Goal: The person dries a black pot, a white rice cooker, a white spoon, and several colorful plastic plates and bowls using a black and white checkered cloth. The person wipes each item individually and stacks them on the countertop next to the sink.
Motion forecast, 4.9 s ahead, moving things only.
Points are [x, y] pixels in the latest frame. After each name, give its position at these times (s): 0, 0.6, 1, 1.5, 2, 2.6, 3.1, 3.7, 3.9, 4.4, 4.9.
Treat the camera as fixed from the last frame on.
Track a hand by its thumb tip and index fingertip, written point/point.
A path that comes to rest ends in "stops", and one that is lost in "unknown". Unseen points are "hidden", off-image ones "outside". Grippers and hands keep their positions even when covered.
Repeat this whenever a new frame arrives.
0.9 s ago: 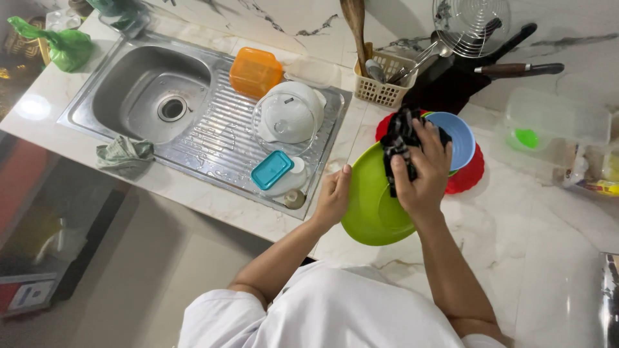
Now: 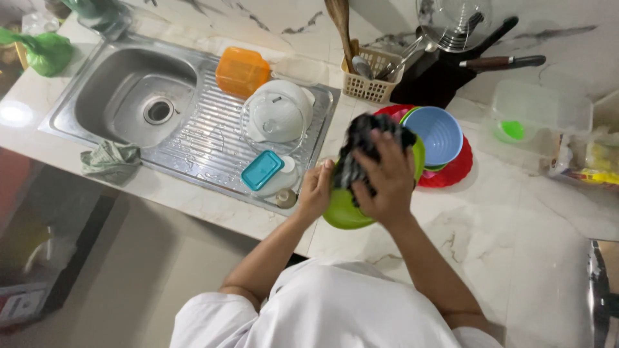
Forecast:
lime green plastic plate: [370, 182] [330, 185] [311, 178] [335, 166] [337, 168] [370, 147] [413, 147] [417, 150] stops
black and white checkered cloth: [369, 151] [380, 185] [355, 211] [376, 224] stops
stack of blue, green and pink bowls: [429, 138] [429, 138] [429, 138] [429, 138] [427, 134] [488, 153] [514, 164] [442, 142] [434, 144] [421, 147] [422, 148]
left hand: [325, 166]/[339, 175] [279, 164]/[306, 172] [262, 181]/[275, 173] [285, 178]/[300, 172] [292, 179]/[305, 174] [335, 152]/[335, 142] [386, 141]/[387, 134] [386, 149]/[377, 127] [388, 151]/[387, 131] [345, 185]/[354, 175] [283, 181]/[286, 172]
right hand: [352, 177]/[358, 150] [384, 206]/[391, 183] [360, 215]/[362, 203] [426, 180]/[447, 172] [420, 169]/[435, 159] [478, 198]/[501, 184] [500, 213]/[522, 200] [442, 184]/[453, 172] [438, 181]/[449, 165] [429, 177]/[441, 161] [426, 173]/[439, 159]

